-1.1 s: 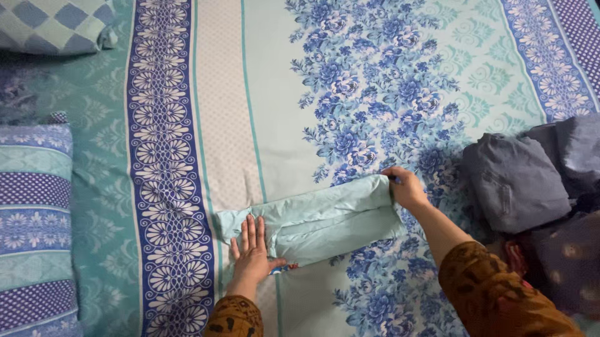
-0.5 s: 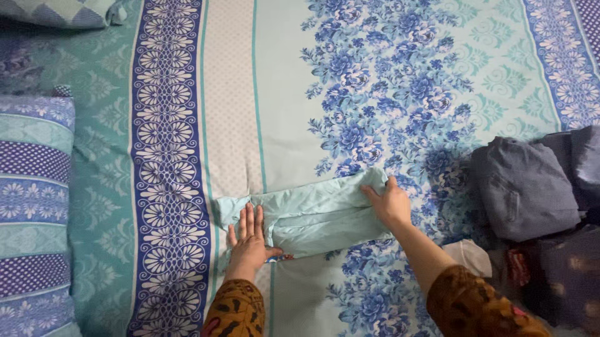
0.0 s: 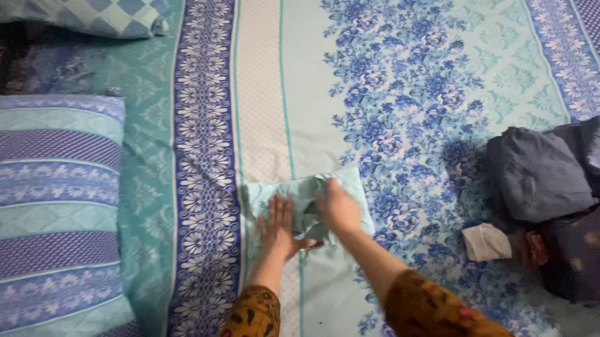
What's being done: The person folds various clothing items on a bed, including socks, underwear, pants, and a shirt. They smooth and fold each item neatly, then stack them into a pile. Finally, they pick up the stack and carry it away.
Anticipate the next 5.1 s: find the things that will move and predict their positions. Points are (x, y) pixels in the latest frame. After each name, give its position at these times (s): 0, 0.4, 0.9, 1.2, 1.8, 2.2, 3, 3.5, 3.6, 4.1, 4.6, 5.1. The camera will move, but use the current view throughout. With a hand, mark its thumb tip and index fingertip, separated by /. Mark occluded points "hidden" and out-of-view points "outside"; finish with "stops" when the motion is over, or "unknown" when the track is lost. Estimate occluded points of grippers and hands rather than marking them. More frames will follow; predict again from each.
light mint-green shirt: (309, 206) (302, 212) (268, 219) (277, 219) (276, 211) (299, 222) (425, 234) (429, 231) stops
left hand: (313, 245)/(287, 200) (258, 225)/(247, 219) (223, 222)/(244, 223) (256, 218)/(243, 227) (256, 236)/(265, 238) (285, 219)/(275, 218) (410, 240)/(396, 237) (487, 220)/(474, 204) (555, 226)/(546, 208) outside outside outside
right hand: (319, 198)/(331, 188) (344, 204)/(361, 192) (261, 228)/(271, 206) (290, 226)/(313, 205) (293, 234)/(303, 211) (316, 242)/(323, 219) (481, 257)/(489, 229) outside outside outside outside outside

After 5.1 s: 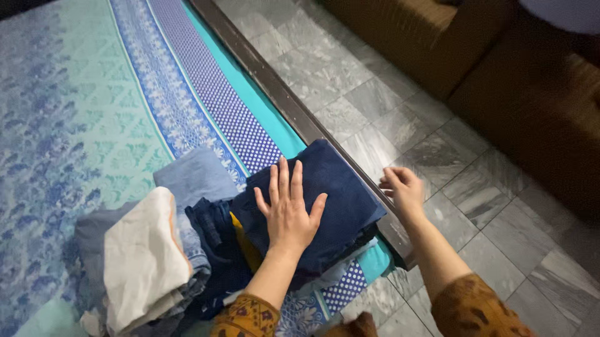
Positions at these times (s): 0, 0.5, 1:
left hand: (324, 196)/(297, 163) (322, 196)/(294, 163) (315, 204)/(284, 172)
right hand: (387, 171)/(385, 173) (346, 193)/(341, 194) (349, 183)/(337, 202)

